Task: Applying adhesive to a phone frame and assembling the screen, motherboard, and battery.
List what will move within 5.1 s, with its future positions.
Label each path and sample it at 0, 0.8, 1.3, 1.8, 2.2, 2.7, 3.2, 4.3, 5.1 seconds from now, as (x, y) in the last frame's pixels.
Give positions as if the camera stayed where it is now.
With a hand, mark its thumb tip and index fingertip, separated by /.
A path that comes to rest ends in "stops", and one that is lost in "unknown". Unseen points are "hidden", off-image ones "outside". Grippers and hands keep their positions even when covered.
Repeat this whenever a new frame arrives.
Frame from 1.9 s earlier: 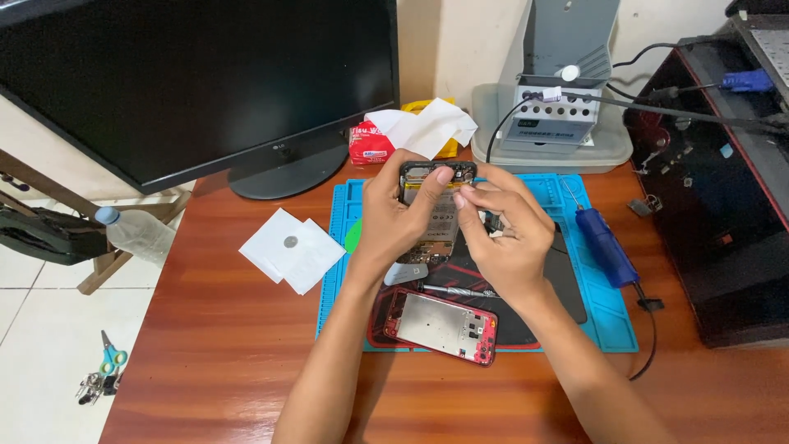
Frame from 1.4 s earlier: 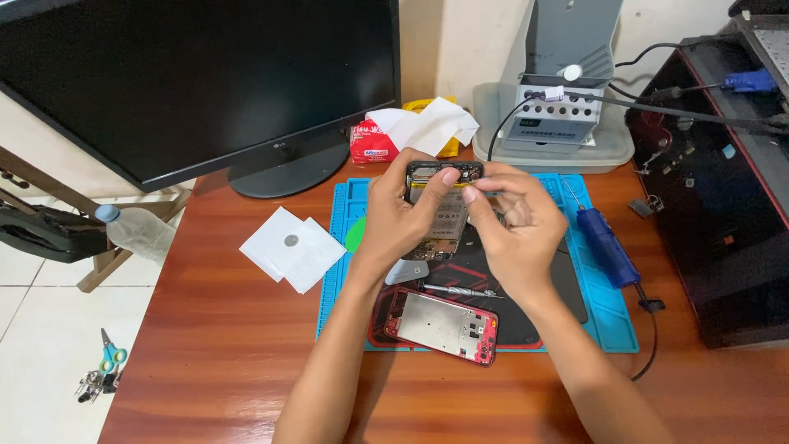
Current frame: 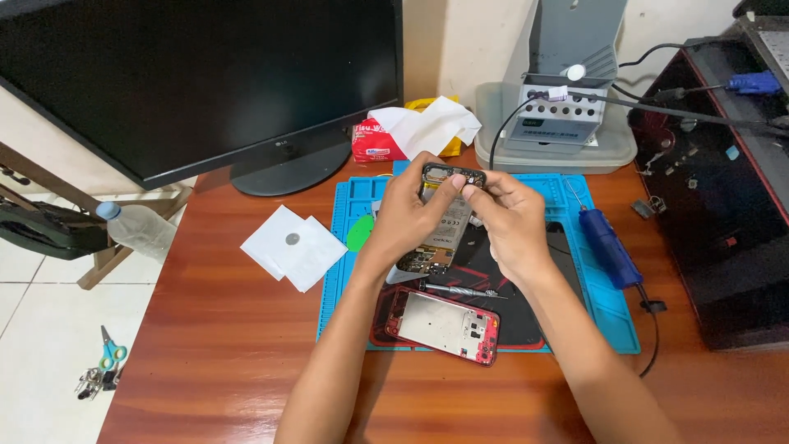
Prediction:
left hand: (457, 178)/(453, 181) (456, 178)/(450, 184) (457, 177)/(449, 181) (460, 182)/(452, 184) (452, 175)/(446, 179) (449, 165)/(442, 169) (447, 166)/(441, 165) (455, 179)/(449, 177) (447, 175)/(442, 174)
right hand: (465, 190)/(465, 176) (464, 190)/(462, 182) (463, 191)/(455, 179) (470, 193)/(462, 184) (459, 191)/(453, 179) (467, 188)/(466, 175) (464, 190)/(460, 186) (472, 189)/(469, 177) (470, 184)/(484, 160)

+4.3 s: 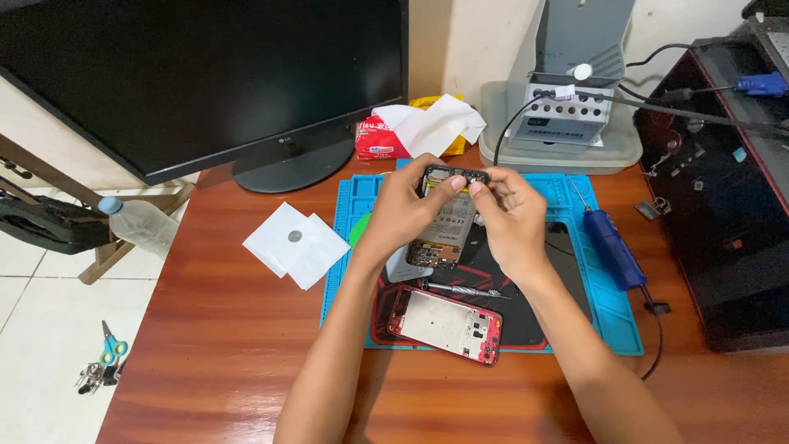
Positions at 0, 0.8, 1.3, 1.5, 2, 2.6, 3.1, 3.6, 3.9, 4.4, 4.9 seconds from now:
opened phone frame with battery and motherboard: (446, 217) (443, 212) (448, 203) (448, 203) (450, 198) (450, 195) (449, 204) (448, 212) (451, 214) (435, 214) (429, 224)
left hand: (461, 177)/(455, 176) (453, 173)/(447, 172) (457, 178)/(452, 170) (454, 176)/(450, 168) (455, 177)/(451, 165) (457, 181)/(453, 168) (460, 182)/(455, 173) (462, 181)/(456, 176) (465, 181)/(460, 176) (451, 196)/(444, 168) (455, 209)/(452, 167)
right hand: (477, 188)/(474, 176) (475, 183)/(489, 159) (470, 188)/(474, 171) (481, 186)/(476, 173) (471, 188)/(473, 167) (477, 191)/(480, 170) (472, 191)/(476, 173) (472, 191)/(467, 180) (478, 190)/(472, 180) (467, 189)/(465, 174) (471, 193)/(465, 187)

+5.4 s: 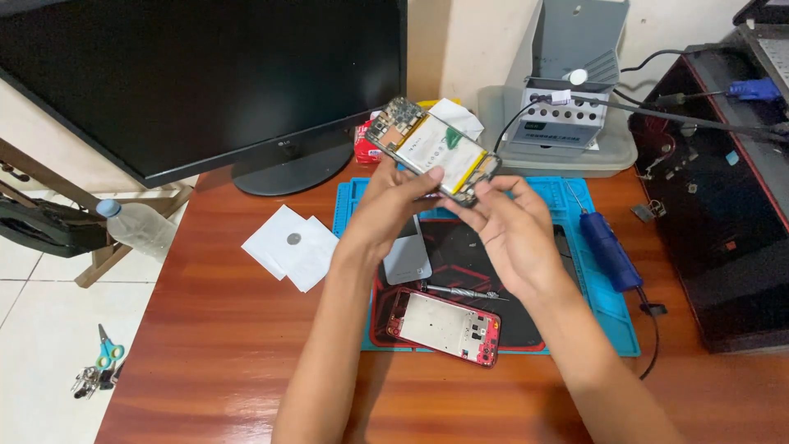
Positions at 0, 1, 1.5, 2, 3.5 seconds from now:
opened phone frame with battery and motherboard: (433, 150) (444, 164) (447, 164) (446, 163) (401, 136)
left hand: (442, 170)/(425, 146) (435, 190)/(432, 156) (437, 206)/(437, 148) (438, 207)/(433, 149) (422, 184)/(393, 131)
right hand: (479, 184)/(488, 184) (475, 225)/(469, 205) (479, 228)/(476, 209) (476, 229)/(471, 207) (456, 205)/(472, 196)

